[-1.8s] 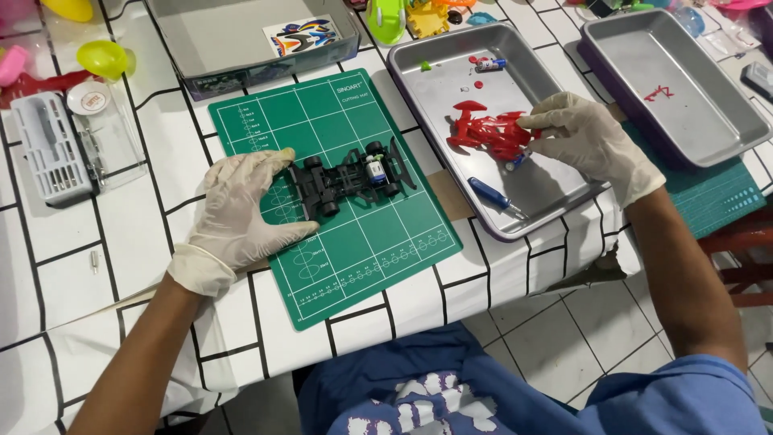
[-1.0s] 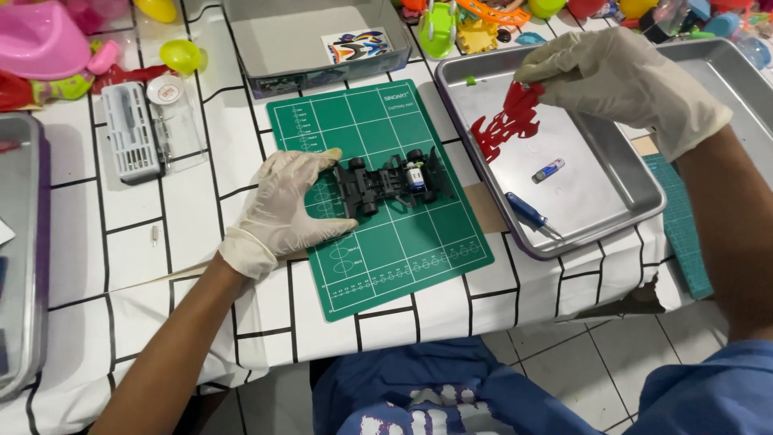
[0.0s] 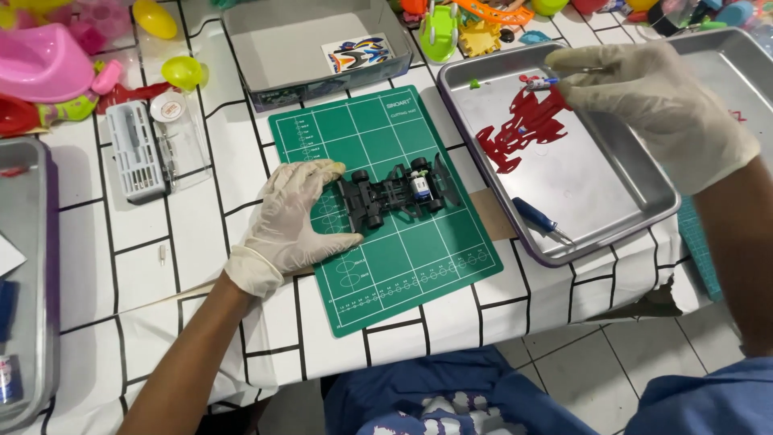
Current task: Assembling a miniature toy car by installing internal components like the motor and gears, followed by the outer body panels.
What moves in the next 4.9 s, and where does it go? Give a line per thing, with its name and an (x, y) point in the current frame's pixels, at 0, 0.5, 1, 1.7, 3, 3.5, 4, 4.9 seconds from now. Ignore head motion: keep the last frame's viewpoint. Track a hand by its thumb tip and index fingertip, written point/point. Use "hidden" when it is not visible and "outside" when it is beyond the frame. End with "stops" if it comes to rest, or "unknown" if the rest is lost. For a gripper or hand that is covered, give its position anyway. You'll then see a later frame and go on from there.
black toy car chassis: (394, 193) (396, 187) (400, 189) (398, 194) (394, 204) (390, 204) (390, 205) (411, 201)
red car body shell: (523, 126) (523, 126) (523, 126) (551, 100) (384, 193) (384, 194) (380, 196) (407, 200)
blue and white AA battery: (542, 83) (488, 91) stops
left hand: (365, 239)/(346, 172) (368, 236)/(349, 164) (368, 238)/(353, 167) (369, 239)/(350, 172) (368, 249)/(341, 173) (366, 250)/(344, 174) (364, 248)/(343, 167) (400, 225)/(406, 183)
right hand: (566, 100)/(558, 61) (651, 215)/(712, 112) (588, 134)/(554, 96) (587, 128)/(601, 85) (447, 189)/(408, 169) (443, 184)/(407, 170) (434, 185)/(403, 173) (434, 196)/(453, 154)

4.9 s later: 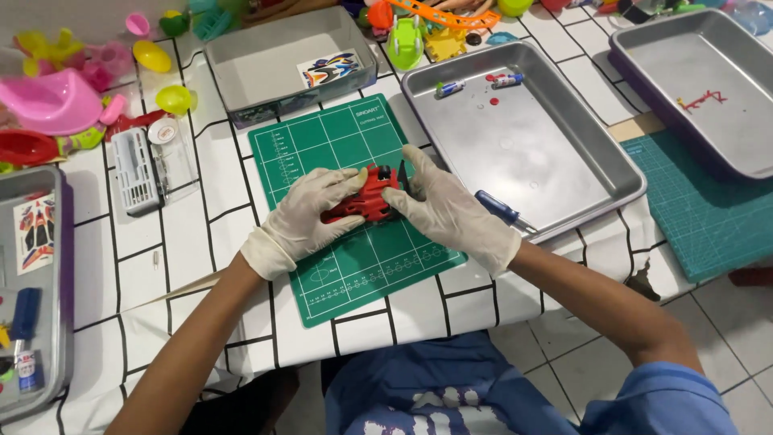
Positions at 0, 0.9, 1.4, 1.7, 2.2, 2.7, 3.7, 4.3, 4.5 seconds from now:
black toy car chassis: (368, 199) (379, 194) (377, 205) (357, 186) (359, 191) (362, 197) (351, 166) (344, 172) (341, 171)
red car body shell: (365, 198) (378, 209) (373, 225) (357, 207) (359, 217) (365, 227) (355, 187) (351, 187) (348, 186)
left hand: (364, 223)/(366, 183) (385, 224)/(375, 189) (375, 219)/(363, 193) (361, 198)/(344, 173) (364, 200)/(358, 180) (354, 201)/(347, 169) (356, 188)/(332, 158) (353, 190)/(335, 170) (354, 192)/(336, 172)
right hand: (378, 192)/(404, 153) (382, 222)/(368, 169) (400, 209)/(384, 165) (511, 196)/(508, 183) (523, 96)/(506, 86) (483, 76)/(458, 66) (449, 116)/(443, 104) (381, 176)/(366, 171) (378, 177)/(361, 174)

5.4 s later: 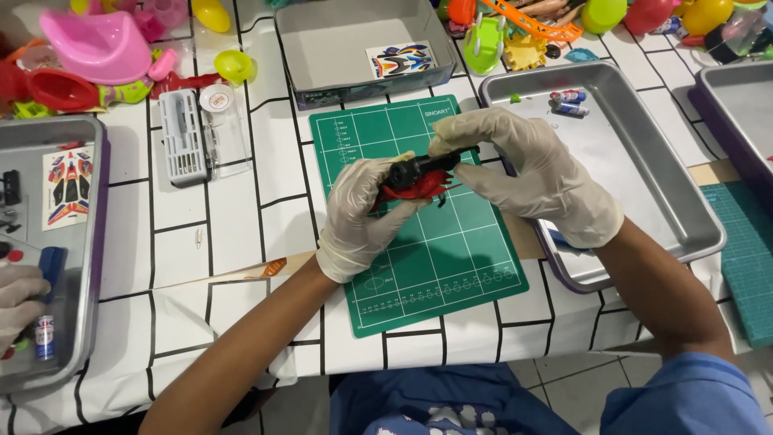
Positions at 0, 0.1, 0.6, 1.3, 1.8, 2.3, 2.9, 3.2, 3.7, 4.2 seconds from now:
black toy car chassis: (420, 167) (419, 164) (406, 143) (416, 160) (419, 174) (422, 182) (428, 179) (426, 183) stops
red car body shell: (418, 186) (416, 183) (406, 164) (418, 179) (420, 192) (422, 200) stops
small black body clip: (442, 201) (433, 220) (452, 198) (473, 160) hidden hidden hidden hidden hidden hidden
left hand: (429, 196)/(409, 158) (427, 195)/(405, 155) (418, 179)/(388, 152) (425, 191)/(399, 171) (430, 197)/(406, 172) (430, 204)/(414, 173) (436, 198)/(414, 167) (432, 206)/(417, 168) (432, 203)/(414, 165) (437, 217)/(416, 181)
right hand: (460, 165)/(445, 132) (461, 160)/(444, 121) (462, 209)/(446, 191) (481, 167)/(485, 138) (460, 175)/(451, 151) (459, 185)/(475, 141) (443, 176)/(495, 106) (442, 182)/(486, 75) (457, 185)/(456, 116) (446, 186)/(450, 101)

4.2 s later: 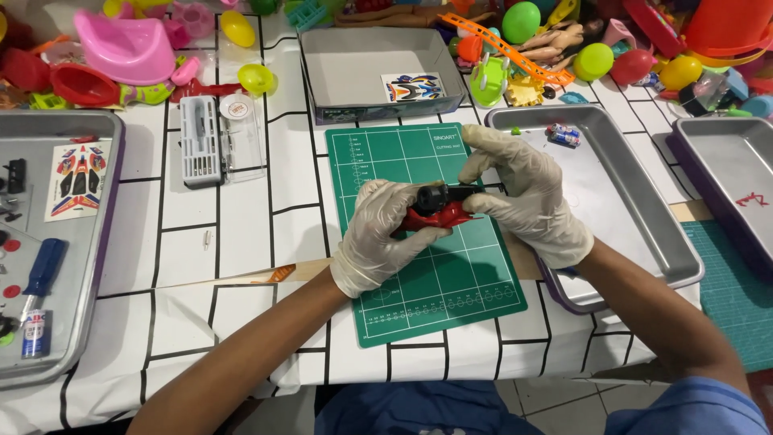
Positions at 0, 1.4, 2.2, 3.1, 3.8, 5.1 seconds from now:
black toy car chassis: (438, 197) (453, 218) (456, 235) (439, 207) (420, 239) (441, 237)
red car body shell: (437, 216) (433, 237) (450, 256) (443, 223) (417, 233) (438, 234)
left hand: (451, 232)/(434, 198) (446, 223)/(448, 198) (441, 234)/(444, 219) (439, 228)/(427, 188) (430, 233)/(420, 196) (414, 208)/(413, 195)
right hand: (460, 203)/(469, 127) (474, 245)/(463, 200) (474, 248)/(484, 207) (508, 212)/(487, 164) (576, 144)/(571, 131) (590, 154)/(579, 146)

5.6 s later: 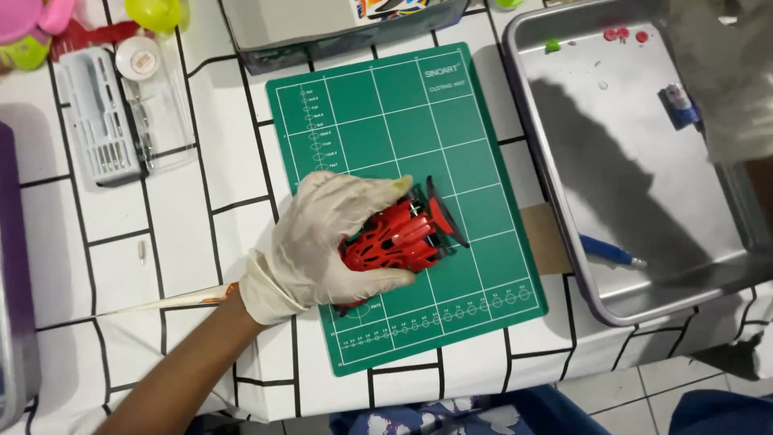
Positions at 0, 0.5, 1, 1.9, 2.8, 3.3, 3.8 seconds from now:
black toy car chassis: (389, 245) (389, 245) (389, 243) (402, 246) (394, 230) (409, 203) (409, 206)
red car body shell: (386, 243) (386, 247) (389, 244) (397, 246) (392, 234) (408, 207) (407, 209)
small red guide roller: hidden (436, 186) (439, 194) (443, 162) stops
small red guide roller: (610, 35) (610, 35) (610, 35) (610, 35) (582, 82) (480, 230) (481, 240)
left hand: (411, 274)/(402, 187) (411, 274)/(410, 190) (412, 270)/(404, 187) (389, 300)/(369, 201) (408, 303)/(397, 200) (414, 230)/(410, 166) (413, 232)/(408, 171)
right hand: (636, 56)/(624, 52) (447, 198)/(442, 181) (446, 207)/(429, 184) (663, 35)/(639, 19) (570, 119)/(557, 103) (492, 242)/(471, 223) (491, 248)/(462, 231)

